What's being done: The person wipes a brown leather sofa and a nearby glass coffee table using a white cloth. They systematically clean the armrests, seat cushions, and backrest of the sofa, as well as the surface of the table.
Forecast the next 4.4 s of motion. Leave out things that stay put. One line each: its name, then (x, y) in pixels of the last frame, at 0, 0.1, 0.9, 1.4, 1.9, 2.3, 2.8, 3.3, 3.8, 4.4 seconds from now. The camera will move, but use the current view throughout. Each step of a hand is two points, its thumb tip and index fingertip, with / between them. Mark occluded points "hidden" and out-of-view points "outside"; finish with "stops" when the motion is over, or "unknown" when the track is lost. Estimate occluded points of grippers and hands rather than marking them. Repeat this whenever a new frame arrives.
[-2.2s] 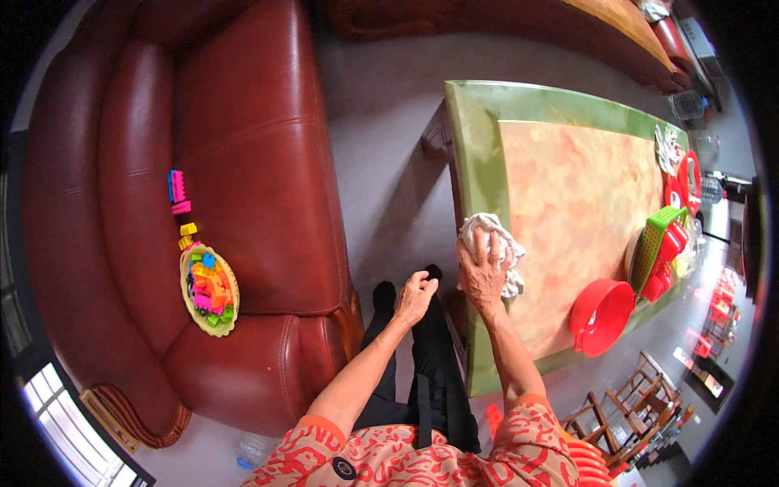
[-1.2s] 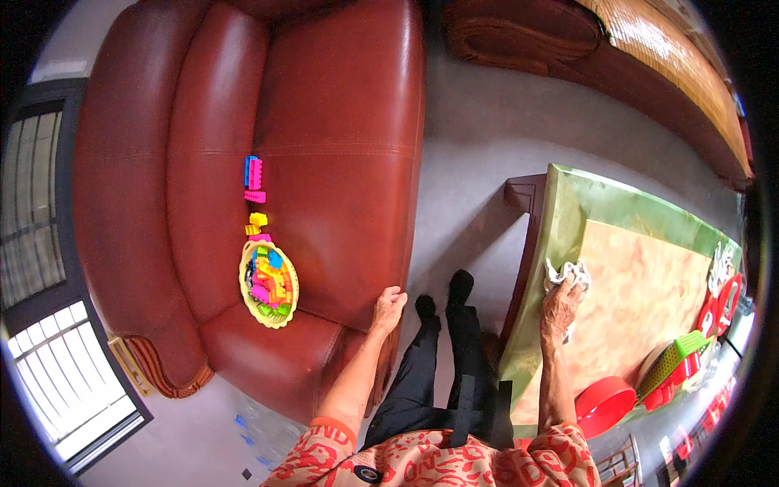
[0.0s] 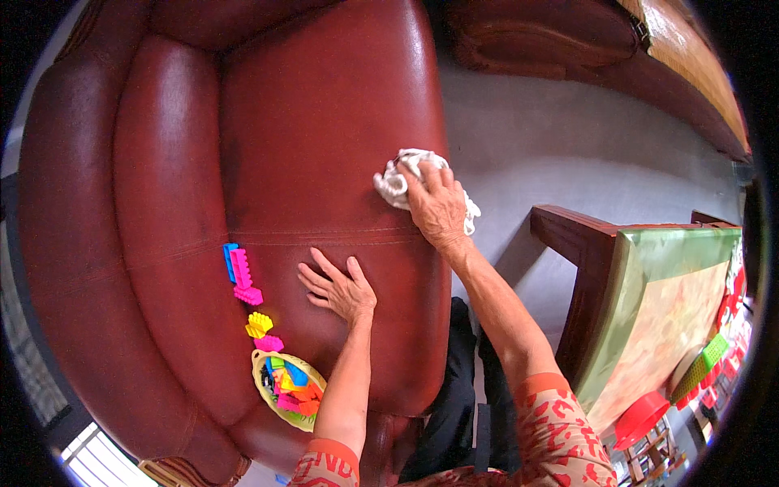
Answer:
white cloth: (420, 183) (417, 182) (406, 91) (402, 225) (404, 131) (392, 159) (398, 62) (385, 199) (380, 160) (362, 137)
left hand: (349, 258)/(312, 250) (351, 258)/(313, 251) (362, 265)/(323, 261) (355, 263)/(314, 260) (304, 190)/(271, 198) (309, 194)/(275, 201) (317, 190)/(282, 200) (321, 179)/(286, 182) (331, 193)/(293, 185) (330, 197)/(293, 188)
right hand: (412, 193)/(400, 171) (407, 202)/(399, 180) (409, 105)/(395, 83) (397, 246)/(383, 225) (394, 149)/(381, 130) (380, 178)/(363, 161) (392, 75)/(384, 57) (373, 223)/(356, 200) (373, 178)/(356, 161) (354, 156)/(336, 136)

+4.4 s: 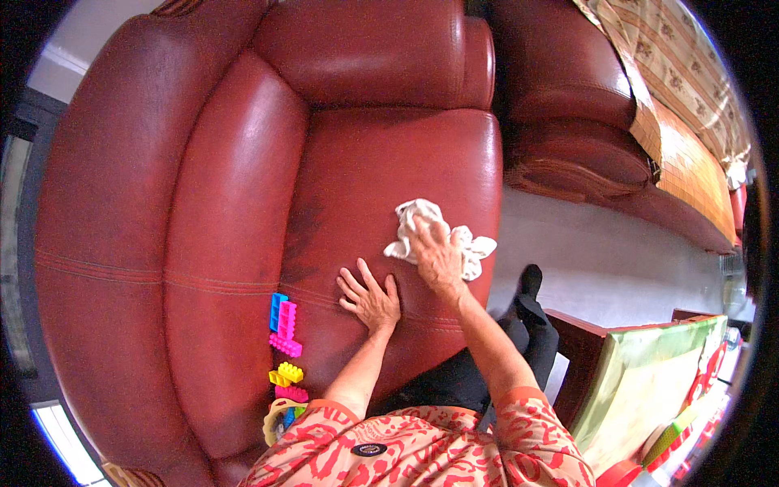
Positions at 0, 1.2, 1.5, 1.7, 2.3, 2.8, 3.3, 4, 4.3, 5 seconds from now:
white cloth: (432, 236) (416, 182) (409, 253) (397, 301) (389, 217) (398, 272) (368, 267) (315, 208) (308, 250) (342, 270)
left hand: (387, 277)/(358, 261) (437, 196)/(422, 167) (425, 272)/(417, 244) (417, 321)/(407, 292) (408, 231)/(395, 201) (410, 289)/(407, 263) (386, 281)/(374, 255) (317, 215)/(303, 199) (310, 260)/(295, 246) (363, 277)/(341, 252)
right hand: (421, 249)/(411, 229) (466, 291)/(467, 276) (466, 293)/(468, 276) (457, 292)/(461, 271) (441, 287)/(459, 262) stops

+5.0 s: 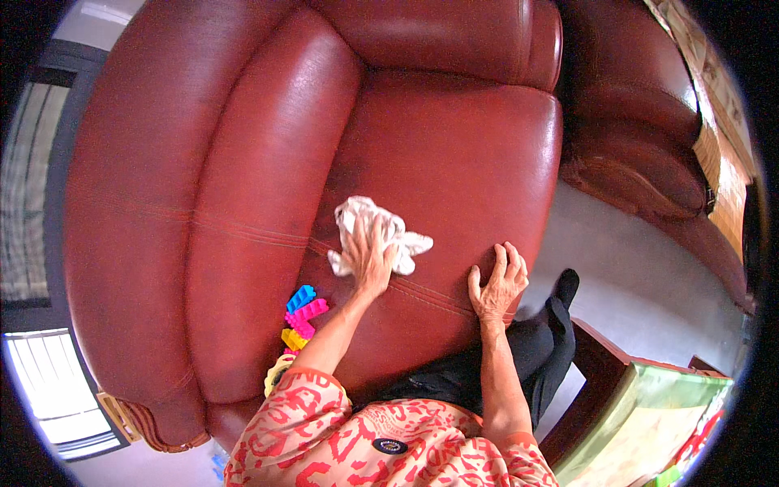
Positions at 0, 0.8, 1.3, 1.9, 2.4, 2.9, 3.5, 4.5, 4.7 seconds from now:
white cloth: (375, 235) (402, 282) (365, 269) (380, 235) (349, 184) (358, 134) (456, 118) (513, 187) (533, 163)
left hand: (395, 246)/(377, 217) (422, 313)/(421, 280) (388, 288)/(369, 261) (394, 243)/(373, 219) (363, 172)/(334, 169) (369, 127)/(348, 119) (473, 124)/(459, 100) (512, 228)/(528, 205) (538, 195)/(550, 176)
right hand: (477, 269)/(499, 246) (478, 266)/(500, 243) (480, 269)/(502, 246) (478, 269)/(500, 246) (476, 275)/(498, 251) (466, 281)/(488, 258) (459, 283)/(481, 258) (512, 292)/(538, 280) (515, 297)/(539, 281)

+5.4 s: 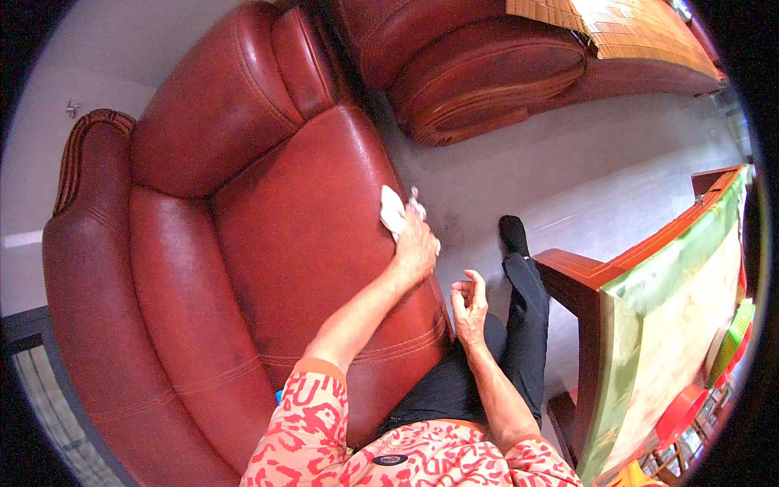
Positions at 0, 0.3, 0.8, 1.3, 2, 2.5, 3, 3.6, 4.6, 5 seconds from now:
white cloth: (404, 214) (429, 270) (406, 216) (409, 210) (420, 283) (397, 204) (362, 214) (376, 286) (307, 174) (291, 180)
left hand: (429, 251)/(420, 237) (443, 311)/(437, 295) (421, 240)/(414, 227) (422, 234)/(416, 225) (443, 314)/(440, 298) (415, 215)/(416, 192) (369, 240)/(372, 219) (317, 292)/(301, 273) (286, 229)/(259, 230) (286, 232)/(260, 235)
right hand: (453, 292)/(467, 271) (465, 286)/(479, 270) (457, 287)/(464, 274) (457, 284)/(458, 274) (453, 287)/(457, 276) (456, 284)/(455, 278) (454, 284)/(453, 278) (359, 325)/(349, 291) (299, 194)/(287, 182) (281, 195)/(273, 186)

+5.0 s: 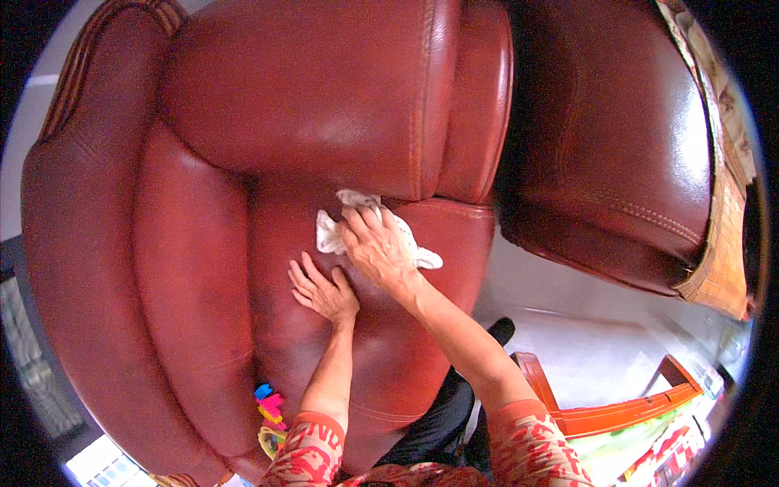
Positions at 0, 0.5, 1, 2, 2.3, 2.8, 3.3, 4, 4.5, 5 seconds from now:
white cloth: (369, 231) (446, 233) (483, 116) (486, 125) (487, 55) (492, 54) (475, 158) (435, 54) (415, 57) (392, 58)
left hand: (334, 265)/(303, 254) (333, 268)/(298, 260) (332, 272)/(302, 260) (358, 203)/(322, 193) (354, 211)/(319, 201) (357, 212)/(323, 203) (330, 202)/(302, 191) (334, 88)/(300, 57) (330, 84)/(301, 53) (330, 91)/(310, 56)
right hand: (351, 244)/(345, 225) (431, 251)/(434, 224) (463, 101)/(464, 79) (465, 116)/(460, 94) (473, 39)/(467, 24) (494, 50)/(502, 33) (480, 167)/(487, 144) (447, 37)/(452, 14) (410, 64)/(405, 31) (369, 64)/(360, 45)

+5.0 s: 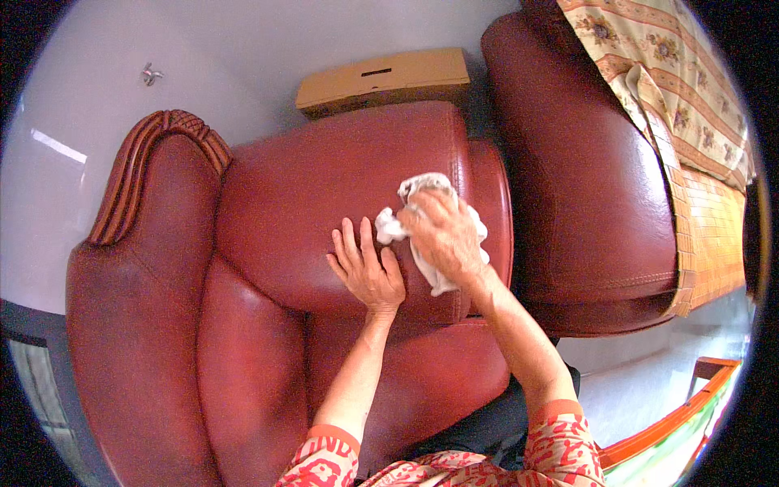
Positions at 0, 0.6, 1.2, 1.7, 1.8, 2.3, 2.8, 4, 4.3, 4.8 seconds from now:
white cloth: (431, 225) (420, 190) (417, 235) (335, 197) (336, 194) (412, 255) (281, 234) (296, 244) (259, 248) (366, 292)
left hand: (383, 249)/(364, 220) (385, 247)/(361, 221) (460, 262)/(450, 229) (349, 190)/(338, 181) (349, 185)/(339, 178) (453, 272)/(430, 256) (299, 220)/(281, 220) (313, 242)/(296, 240) (268, 246)/(253, 247) (392, 291)/(366, 293)
right hand: (414, 230)/(407, 216) (399, 181)/(392, 175) (491, 299)/(501, 264) (548, 369)/(554, 352) (551, 369)/(557, 358) (548, 362)/(552, 356) (555, 367)/(555, 357) (434, 230)/(434, 202) (426, 234)/(429, 203) (420, 231)/(423, 199)

